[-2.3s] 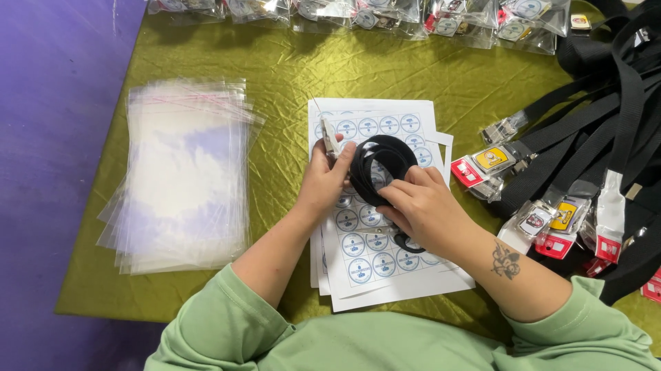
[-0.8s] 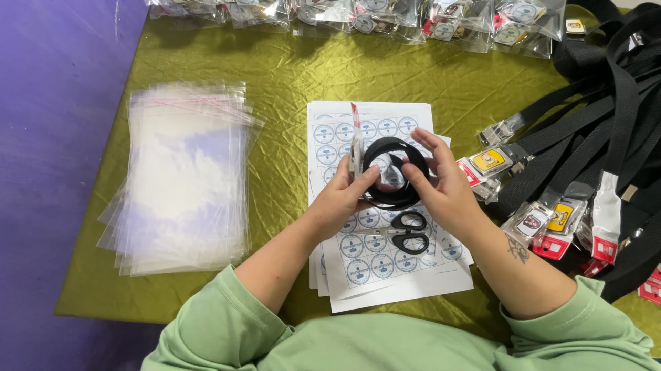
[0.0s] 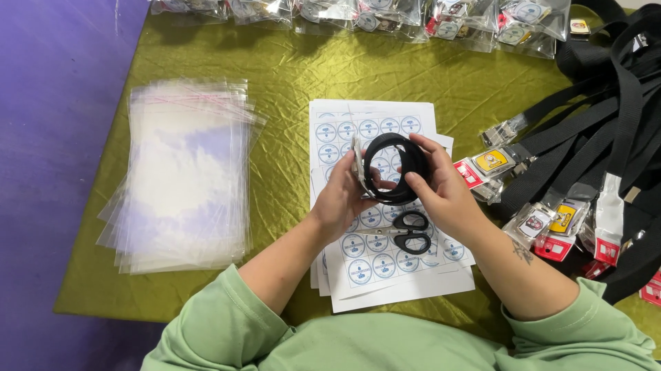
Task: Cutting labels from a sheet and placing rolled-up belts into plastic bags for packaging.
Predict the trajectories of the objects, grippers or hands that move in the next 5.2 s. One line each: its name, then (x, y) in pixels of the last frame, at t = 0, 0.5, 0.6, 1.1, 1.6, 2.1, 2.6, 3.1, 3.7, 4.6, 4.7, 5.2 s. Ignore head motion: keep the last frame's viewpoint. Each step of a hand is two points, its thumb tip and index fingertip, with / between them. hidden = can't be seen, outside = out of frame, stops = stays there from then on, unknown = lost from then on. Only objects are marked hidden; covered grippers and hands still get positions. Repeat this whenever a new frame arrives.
rolled black belt with yellow buckle and red tag: (393, 169) (396, 164) (397, 165) (418, 148) (410, 147) (411, 142) (411, 143) (411, 143) (410, 142) (413, 137) (414, 139) (395, 188)
clear plastic bag: hidden hidden hidden (193, 177) (192, 178) (317, 110) (326, 104) (320, 101) (325, 97) (319, 94) (317, 89) (312, 90)
left hand: (348, 148)/(375, 156) (383, 169)/(386, 158) (393, 176)/(391, 162) (262, 124)/(234, 104) (249, 133)/(242, 122) (346, 176)/(364, 161) (355, 164)/(366, 157) (330, 155)/(343, 131) (336, 139)/(328, 129) (320, 148)/(320, 132) (320, 148)/(320, 129) (322, 147)/(327, 114)
right hand: (410, 174)/(412, 133) (386, 213)/(406, 141) (385, 209)/(404, 145) (406, 178)/(421, 140) (417, 175)/(430, 129) (417, 170)/(427, 150) (416, 169)/(425, 154) (415, 169)/(424, 152) (415, 169)/(424, 153) (419, 161)/(429, 146) (415, 165)/(424, 146) (410, 198)/(403, 157)

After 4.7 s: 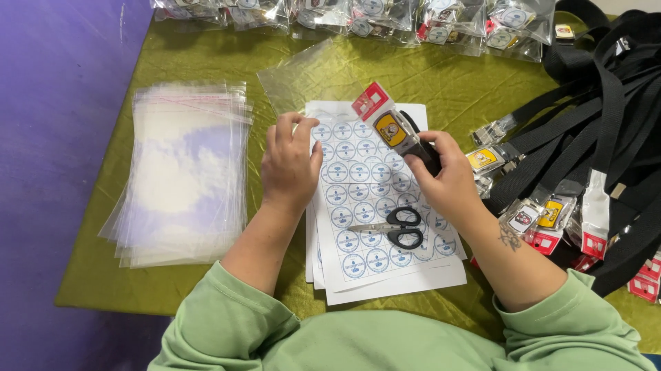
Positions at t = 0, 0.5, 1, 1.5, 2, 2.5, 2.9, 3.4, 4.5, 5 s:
rolled black belt with yellow buckle and red tag: (405, 137) (385, 181) (389, 173) (401, 160) (404, 148) (409, 140) (377, 153) (380, 159) (372, 148) (366, 152)
clear plastic bag: (310, 88) (305, 88) (322, 82) (350, 91) (345, 86) (349, 98) (332, 105) (333, 117) (334, 120) (341, 131)
left hand: (314, 146)/(314, 127) (316, 145)/(320, 112) (330, 146)/(346, 119) (352, 156)/(374, 133) (377, 176)/(401, 158) (340, 184)/(258, 122) (355, 157)/(354, 131) (376, 168)/(362, 134) (340, 149)/(365, 136) (363, 161)/(357, 143)
right hand: (406, 162)/(415, 143) (399, 190)/(392, 152) (403, 178)/(398, 149) (414, 160)/(411, 139) (412, 157)/(419, 126) (425, 151)/(411, 147) (388, 178)/(417, 145) (378, 183)/(408, 164) (393, 182)/(390, 173) (382, 189)/(372, 180)

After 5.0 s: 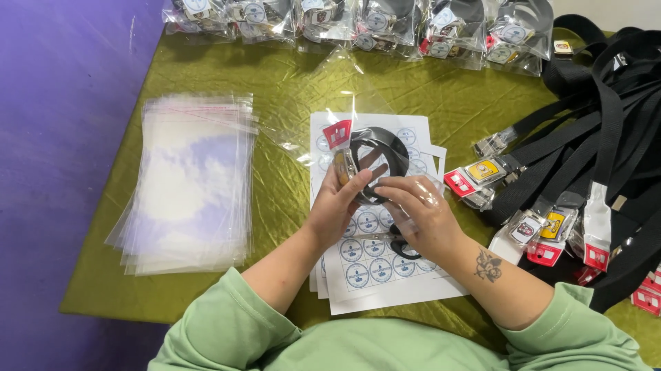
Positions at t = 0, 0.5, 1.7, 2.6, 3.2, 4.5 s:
rolled black belt with yellow buckle and red tag: (372, 163) (378, 152) (371, 169) (377, 174) (377, 173) (341, 121)
clear plastic bag: (349, 142) (378, 158) (398, 195) (402, 195) (398, 194) (374, 126)
left hand: (370, 171)/(363, 153) (407, 197)/(389, 165) (336, 156)/(359, 142) (358, 170)/(360, 140) (365, 175)/(362, 150) (326, 134)/(307, 118)
right hand: (388, 199)/(378, 190) (387, 199)/(384, 179) (381, 205)/(377, 184) (373, 218)/(382, 200) (374, 213)/(384, 167) (450, 142)/(440, 124)

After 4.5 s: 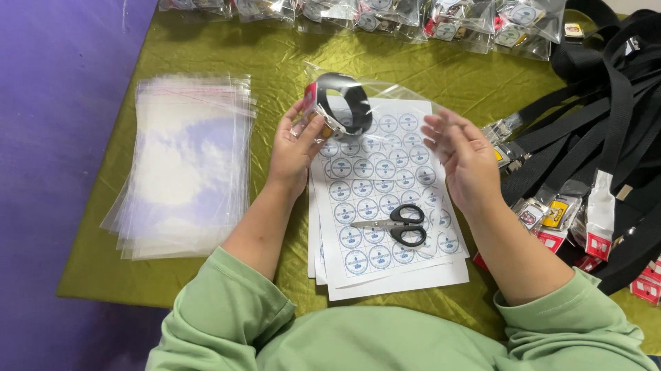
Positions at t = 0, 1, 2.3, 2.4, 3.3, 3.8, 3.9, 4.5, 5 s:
black-handled scissors: (396, 225) (394, 229) (542, 116) (527, 120) (434, 146) (416, 176) (403, 192) (394, 192) (389, 190)
strip of round blue labels: hidden (354, 158) (366, 153) (365, 152) (374, 162) (355, 149) (349, 147) (359, 161) (366, 170)
left hand: (323, 118)/(304, 102) (357, 162)/(355, 156) (367, 156)/(362, 147) (364, 155)/(360, 147) (372, 165)/(369, 161) (365, 150)/(364, 162) (360, 150)/(360, 162) (369, 161)/(368, 165) (375, 170)/(378, 181)
right hand: (451, 128)/(441, 109) (415, 248)/(416, 228) (570, 109)/(565, 114) (568, 129)/(563, 138) (405, 179)/(416, 171) (408, 208)/(404, 206) (395, 218)/(392, 217) (396, 204)/(378, 224) (392, 215)/(372, 200)

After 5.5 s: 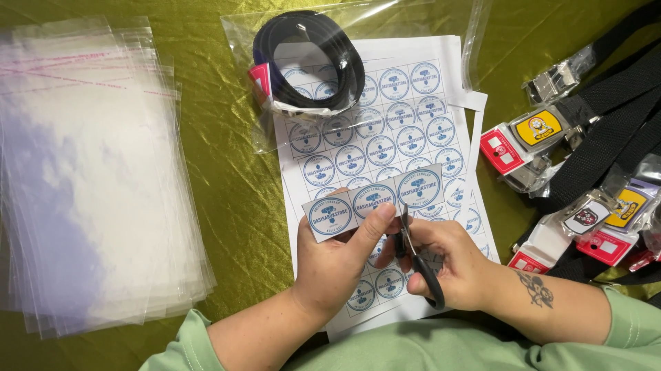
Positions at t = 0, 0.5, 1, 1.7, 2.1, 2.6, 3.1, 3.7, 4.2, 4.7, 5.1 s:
black-handled scissors: (413, 256) (415, 255) (410, 248) (407, 241) (406, 240) (409, 240) (410, 240) (413, 238) (412, 236) stops
left hand: (387, 207)/(392, 224) (391, 206)/(395, 222) (389, 205)/(393, 212) (387, 205)/(395, 209) (388, 203)/(393, 204) (391, 207)/(388, 206) (392, 208)/(388, 216) (397, 211)/(387, 229) (396, 211)/(390, 222) (396, 209)/(387, 225) (392, 207)/(379, 219)
right hand: (414, 288)/(383, 260) (416, 285)/(378, 238) (407, 277)/(411, 265) (399, 268)/(397, 264) (399, 266)/(399, 263) (402, 270)/(399, 261) (404, 267)/(397, 261) (407, 265)/(394, 253) (405, 261)/(399, 258) stops

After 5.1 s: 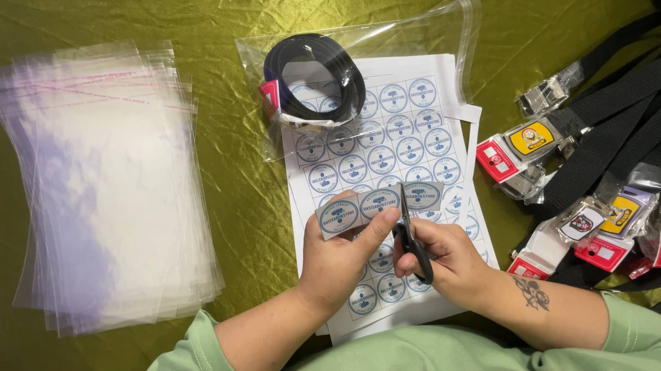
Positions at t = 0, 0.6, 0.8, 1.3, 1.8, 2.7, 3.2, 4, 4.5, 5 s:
clear plastic bag: (356, 78) (356, 78) (356, 78) (356, 78) (356, 78) (359, 94) (362, 92) (368, 96) stops
black-handled scissors: (410, 238) (404, 212) (397, 225) (395, 232) stops
strip of round blue labels: (374, 206) (324, 168) (343, 172) (385, 202) (371, 192) stops
single round blue label: hidden hidden hidden (451, 213) (522, 77) (408, 111) (366, 132) (369, 118) (345, 139) (340, 147)
left hand: (392, 213)/(380, 224) (363, 196)/(355, 182) (359, 196)/(353, 181) (406, 234)/(388, 198) (352, 179)/(322, 134) (292, 162)/(261, 89) (318, 154)/(265, 88) (315, 159)/(271, 85) stops
right hand: (401, 261)/(402, 266) (417, 233)/(430, 209) (411, 230)/(414, 229) (461, 205)/(462, 193) (540, 71)/(532, 60) (421, 110)/(415, 96) (382, 125)/(380, 114) (384, 118)/(378, 105) (364, 139)/(353, 132) (361, 147)/(352, 137)

